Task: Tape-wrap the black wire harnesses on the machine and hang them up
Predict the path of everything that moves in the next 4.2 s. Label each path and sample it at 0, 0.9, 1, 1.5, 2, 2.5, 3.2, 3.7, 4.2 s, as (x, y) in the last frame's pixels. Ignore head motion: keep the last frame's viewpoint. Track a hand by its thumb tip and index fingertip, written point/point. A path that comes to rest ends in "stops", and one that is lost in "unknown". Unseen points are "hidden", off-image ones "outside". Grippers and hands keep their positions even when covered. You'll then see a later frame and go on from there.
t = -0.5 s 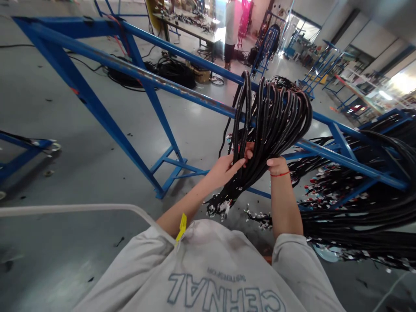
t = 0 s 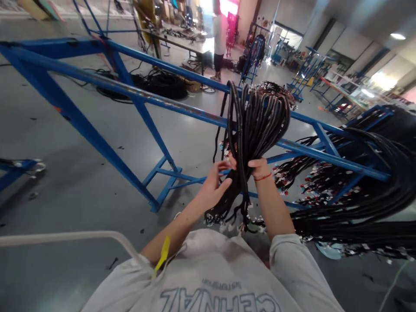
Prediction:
bundle of black wire harnesses: (254, 134) (363, 170) stops
left hand: (229, 178)/(228, 163) (409, 241)/(402, 235) outside/(410, 219) outside/(399, 214) outside/(398, 218) (415, 220)/(401, 215) outside/(408, 215) outside/(407, 218) outside/(403, 217)
right hand: (247, 161)/(233, 155) outside outside outside outside/(410, 225) (405, 224)/(395, 219) (398, 217)/(387, 215) (410, 225)/(405, 221) (407, 223)/(399, 219)

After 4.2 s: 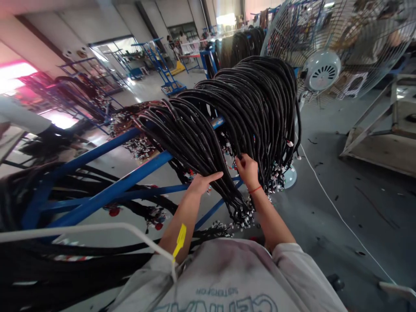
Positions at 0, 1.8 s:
bundle of black wire harnesses: (190, 143) (112, 185)
left hand: (224, 173)/(223, 167) (180, 209)/(186, 206)
right hand: (235, 163)/(234, 162) (234, 140)/(234, 127)

